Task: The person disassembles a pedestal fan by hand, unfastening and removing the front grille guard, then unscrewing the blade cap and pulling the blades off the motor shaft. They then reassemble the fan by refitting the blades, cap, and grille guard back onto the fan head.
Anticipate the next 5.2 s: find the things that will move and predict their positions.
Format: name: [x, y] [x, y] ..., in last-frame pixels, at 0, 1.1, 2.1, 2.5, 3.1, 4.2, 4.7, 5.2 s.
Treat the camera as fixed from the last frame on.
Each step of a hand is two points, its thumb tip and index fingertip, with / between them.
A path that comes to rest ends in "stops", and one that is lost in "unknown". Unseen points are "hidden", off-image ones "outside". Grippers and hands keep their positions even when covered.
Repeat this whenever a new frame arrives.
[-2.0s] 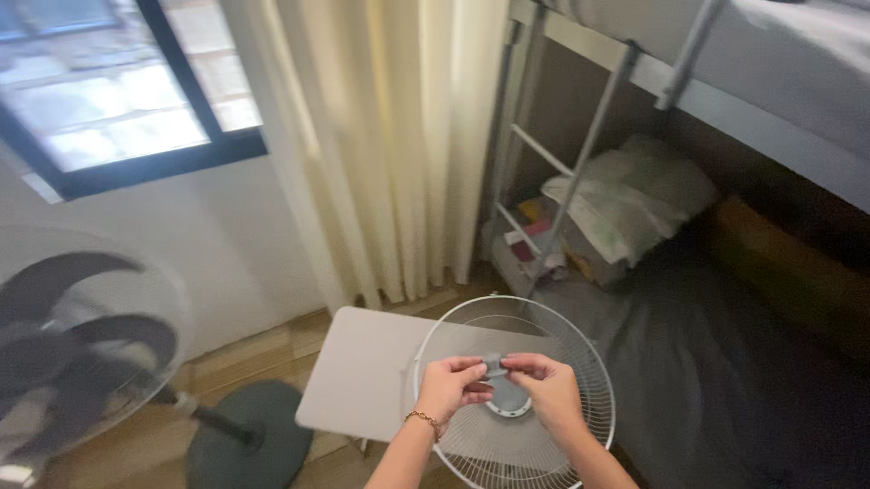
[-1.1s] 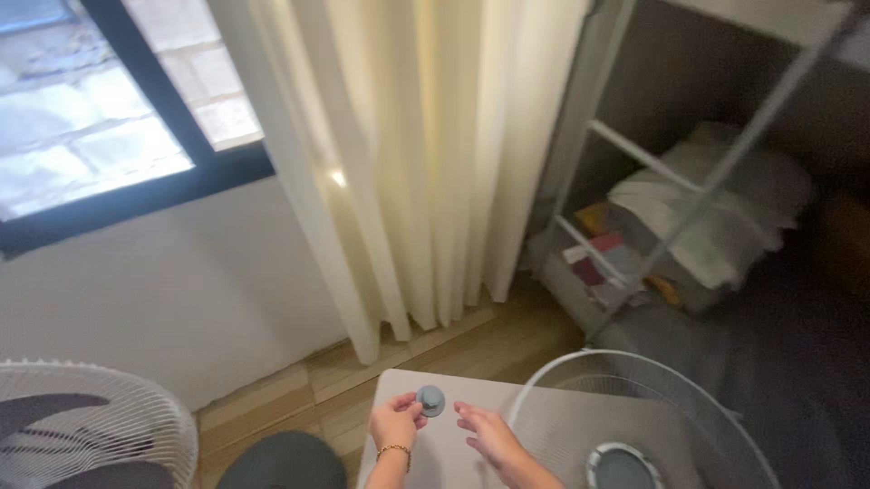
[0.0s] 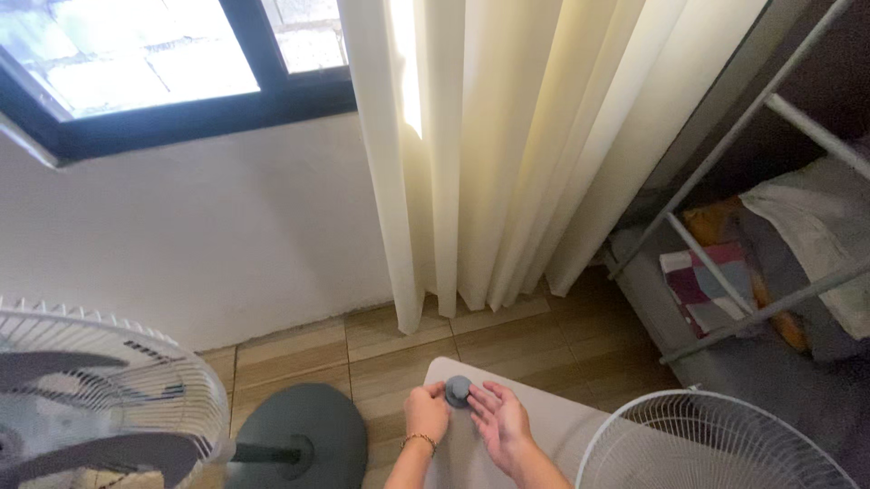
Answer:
grey five-blade fan propeller: [41, 435] [41, 435] [3, 446] outside [24, 452] outside outside outside
left hand: [443, 383]/[446, 376] [312, 439]/[322, 420] outside outside outside outside outside outside
right hand: [495, 376]/[476, 370] [375, 412]/[363, 413] [136, 402]/[172, 379] [116, 410]/[115, 400] [117, 414]/[204, 383] outside outside outside

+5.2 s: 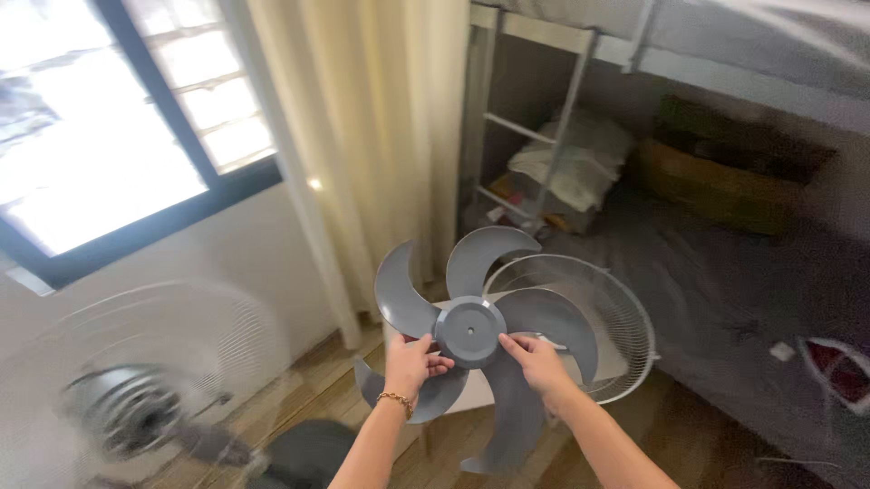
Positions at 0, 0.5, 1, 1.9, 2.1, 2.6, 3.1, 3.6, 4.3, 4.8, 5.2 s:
grey five-blade fan propeller: [470, 330] [619, 242] [596, 256] [578, 279] [578, 277] [351, 366] stops
dark grey grille lock nut: [145, 425] [145, 425] [145, 425] [145, 425] [145, 425] [145, 425] [145, 425] [145, 425] [155, 404] [165, 402] [164, 404]
left hand: [430, 325]/[426, 330] [540, 305]/[541, 292] [545, 313]/[542, 301] [546, 332]/[545, 325] [546, 331]/[545, 322] [500, 322]/[504, 309] [309, 381]/[309, 362] [135, 452]/[143, 433] outside outside [6, 428]/outside
right hand: [505, 338]/[499, 343] [593, 311]/[591, 315] [583, 327]/[584, 328] [572, 346]/[575, 339] [575, 346]/[573, 335] [530, 322]/[523, 318] [363, 363]/[355, 365] [196, 416]/[209, 389] [146, 420]/[194, 396] [162, 418]/[203, 412] [162, 419]/[197, 401]

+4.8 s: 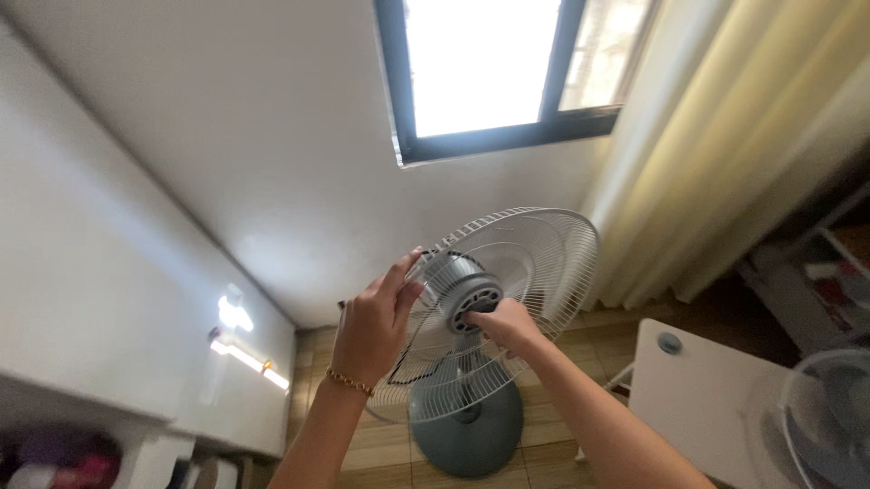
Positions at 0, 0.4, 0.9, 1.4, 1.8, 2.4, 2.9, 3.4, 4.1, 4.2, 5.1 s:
right hand: [464, 319]/[486, 331] [470, 323]/[489, 320] [469, 325]/[489, 318] [468, 320]/[491, 319] [469, 325]/[493, 330] [472, 324]/[492, 328] [470, 327]/[493, 324] [470, 327]/[492, 325] [472, 322]/[500, 321] [471, 321]/[496, 324] [486, 306]/[484, 333]

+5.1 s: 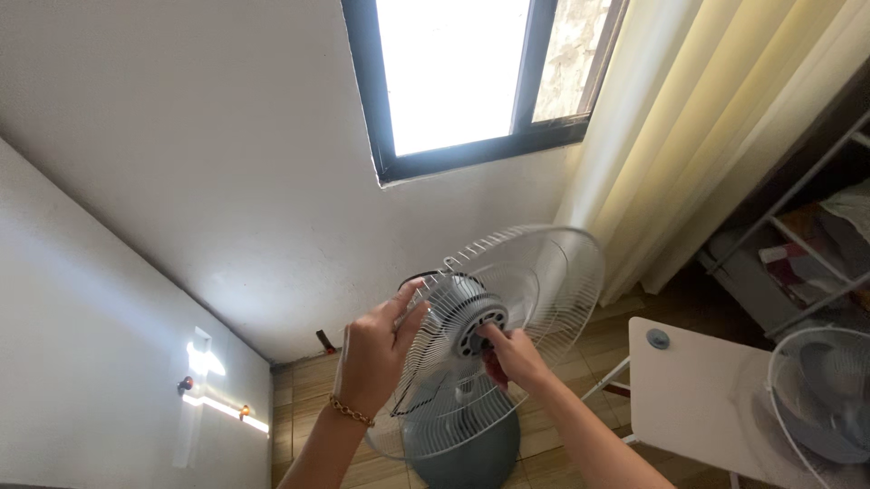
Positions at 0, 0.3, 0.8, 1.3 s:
right hand: [481, 324]/[481, 352] [481, 325]/[485, 360] [469, 356]/[495, 328] [477, 329]/[486, 333]

